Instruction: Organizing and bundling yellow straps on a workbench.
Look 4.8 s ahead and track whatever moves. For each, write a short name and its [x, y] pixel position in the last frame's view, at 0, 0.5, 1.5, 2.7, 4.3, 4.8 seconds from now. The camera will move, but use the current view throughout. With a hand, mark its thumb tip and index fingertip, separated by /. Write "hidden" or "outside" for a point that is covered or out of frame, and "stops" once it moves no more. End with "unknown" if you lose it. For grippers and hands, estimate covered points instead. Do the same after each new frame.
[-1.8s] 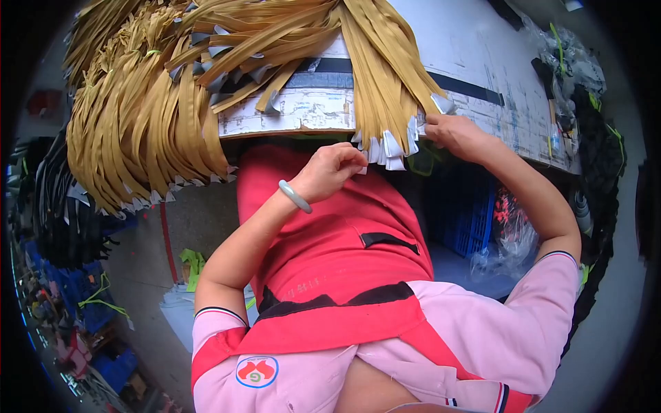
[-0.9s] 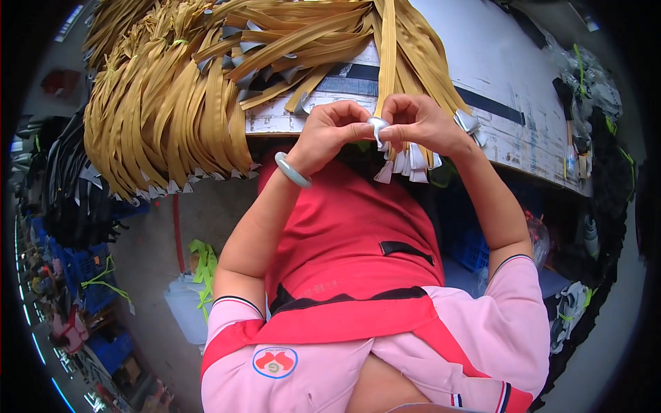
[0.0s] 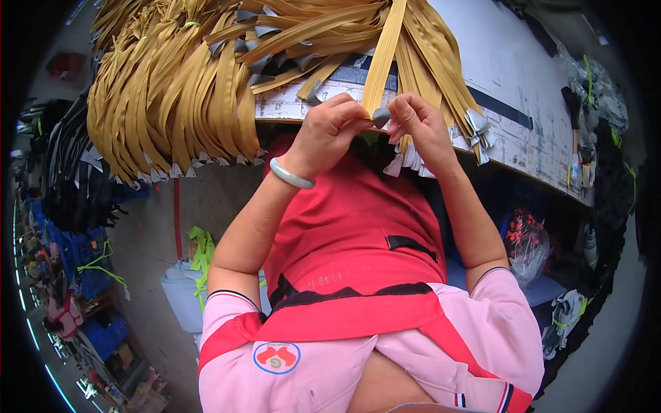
yellow strap with gray tip: [386, 50] [295, 8] hidden hidden hidden hidden
yellow strap with gray tip: hidden hidden hidden [392, 48] [377, 49] [376, 53]
left hand: [365, 124]/[367, 119] [207, 79]/[212, 72] [327, 163]/[332, 158] [398, 131]/[392, 122] [375, 111]/[366, 106] [360, 121]/[352, 116]
right hand: [391, 103]/[389, 108] [433, 116]/[433, 122] [453, 139]/[454, 131] [413, 114]/[412, 117] [377, 102]/[385, 103] [370, 110]/[370, 107]

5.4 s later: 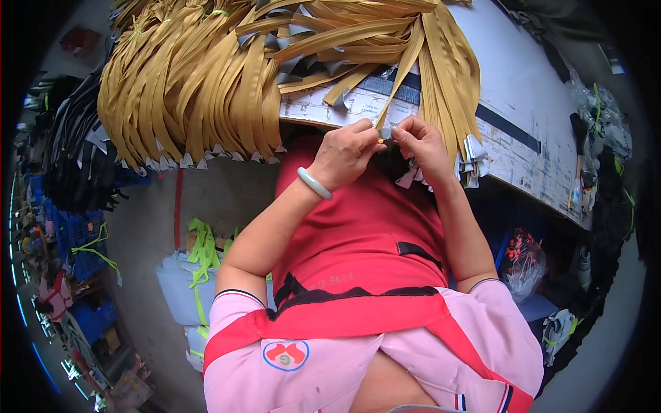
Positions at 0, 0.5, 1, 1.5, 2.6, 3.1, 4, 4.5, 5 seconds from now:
yellow strap with gray tip: hidden hidden hidden hidden [432, 66] [425, 77] [377, 16] [377, 16] hidden
yellow strap with gray tip: hidden hidden hidden hidden hidden hidden hidden [435, 72] [429, 59]
left hand: [383, 148]/[371, 145] [345, 101]/[341, 102] [338, 145]/[344, 141] [402, 175]/[412, 168] [395, 125]/[393, 126] [390, 139]/[392, 135] [375, 150]/[385, 144] [421, 135]/[421, 131] [392, 129]/[395, 117]
right hand: [397, 127]/[398, 134] [427, 112]/[427, 121] [461, 159]/[465, 164] [451, 178]/[454, 172] [404, 126]/[411, 123] [408, 131]/[408, 140] [459, 155]/[463, 155] [428, 137]/[435, 136] [404, 127]/[412, 124]

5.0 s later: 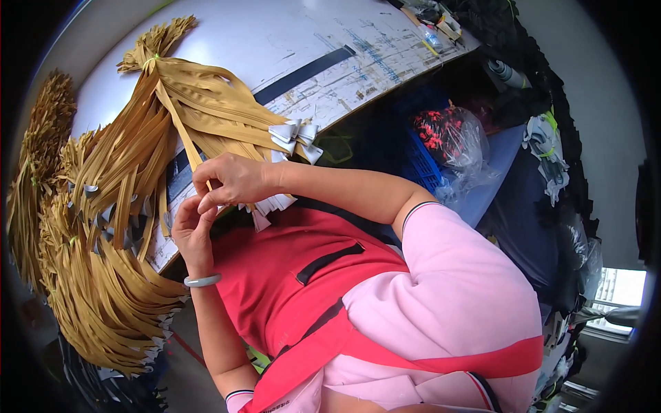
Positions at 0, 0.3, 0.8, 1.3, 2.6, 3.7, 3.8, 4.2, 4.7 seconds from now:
yellow strap with gray tip: [181, 129] [176, 132] [174, 143] [169, 139] [126, 161] hidden hidden hidden hidden
yellow strap with gray tip: hidden hidden hidden hidden hidden [198, 161] [199, 162] [204, 159] [176, 148]
left hand: [211, 209]/[204, 198] [206, 210]/[203, 208] [208, 205]/[204, 201] [193, 201]/[189, 206] [170, 247]/[169, 241] [245, 204]/[241, 199] [240, 205]/[236, 201] [245, 221]/[242, 218] [224, 208]/[220, 203]
right hand: [205, 209]/[211, 195] [206, 219]/[215, 207] [216, 203]/[211, 201] [198, 196]/[203, 192] [286, 152]/[285, 139] [241, 190]/[241, 186] [242, 180]/[243, 175] [257, 205]/[244, 205] [228, 207]/[228, 201]

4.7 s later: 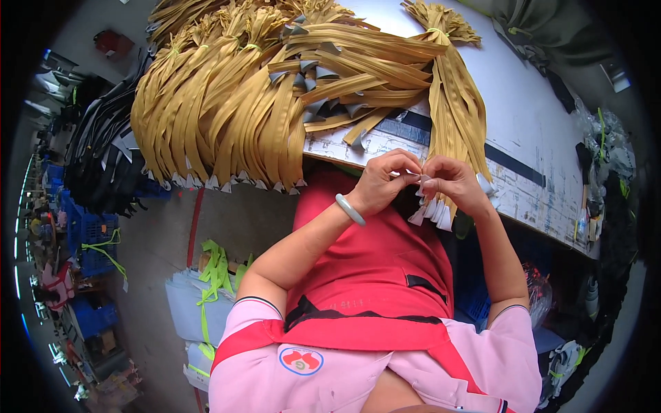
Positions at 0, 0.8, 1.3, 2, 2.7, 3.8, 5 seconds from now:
yellow strap with gray tip: [437, 112] [425, 107] [419, 105] [423, 99] [416, 107] hidden hidden
left hand: [416, 180]/[418, 174] [405, 174]/[403, 168] [400, 173]/[400, 168] [393, 155]/[393, 152] [389, 167]/[387, 165] [435, 223]/[434, 215] [400, 188]/[398, 181]
right hand: [424, 184]/[426, 180] [412, 170]/[411, 171] [409, 174]/[408, 166] [402, 153]/[407, 153] [414, 160]/[416, 171] [441, 218]/[443, 216] [407, 184]/[410, 179]

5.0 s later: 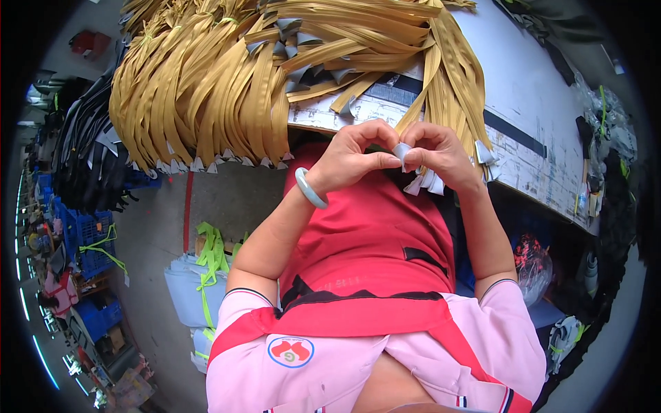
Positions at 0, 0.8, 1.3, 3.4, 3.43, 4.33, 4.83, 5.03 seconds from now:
yellow strap with gray tip: [420, 98] [418, 90] [408, 92] hidden hidden hidden hidden hidden
yellow strap with gray tip: hidden hidden hidden [429, 118] [430, 115] [440, 94] [425, 81] [422, 84]
left hand: [398, 161]/[396, 153] [378, 144]/[377, 123] [388, 165]/[382, 162] [416, 194]/[419, 190] [414, 194]/[417, 190] [402, 161]/[404, 157] [407, 151]/[404, 145] [405, 138]/[402, 134]
right hand: [406, 156]/[408, 150] [393, 136]/[395, 131] [406, 148]/[407, 154] [425, 195]/[422, 198] [427, 194]/[423, 197] [410, 177]/[412, 170] [416, 156]/[418, 150] [412, 143]/[420, 142]

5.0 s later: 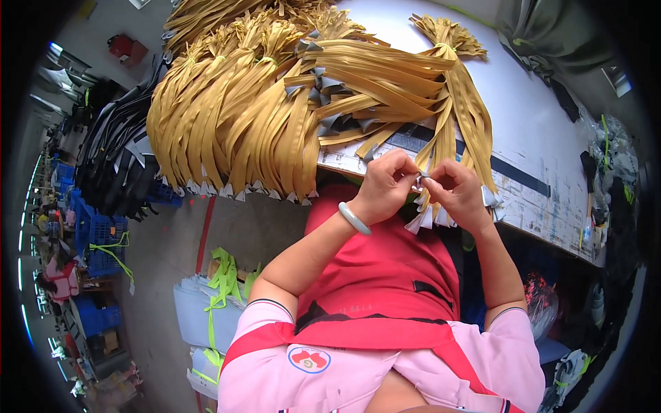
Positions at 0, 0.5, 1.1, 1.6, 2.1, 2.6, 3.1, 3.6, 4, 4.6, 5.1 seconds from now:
yellow strap with gray tip: [434, 132] [434, 138] [421, 126] hidden hidden hidden hidden hidden hidden hidden hidden
yellow strap with gray tip: hidden hidden hidden [446, 155] [447, 155] [442, 143] [441, 133] [435, 135] [433, 134] [427, 136] hidden
left hand: [418, 180]/[415, 177] [407, 176]/[409, 169] [358, 140]/[355, 140] [416, 207]/[424, 202] [443, 218]/[445, 208] [426, 204]/[426, 199] [428, 188]/[430, 184] [418, 183]/[416, 177] [417, 171]/[413, 168] [410, 178]/[404, 176] [382, 179]/[387, 175]
right hand: [424, 185]/[431, 184] [422, 175]/[419, 174] [449, 186]/[448, 195] [447, 223]/[451, 222] [450, 215]/[452, 214] [440, 199]/[438, 194] [434, 192]/[437, 188] [427, 180]/[427, 178] [423, 171]/[426, 168] [448, 172]/[449, 178] [432, 226]/[431, 231]

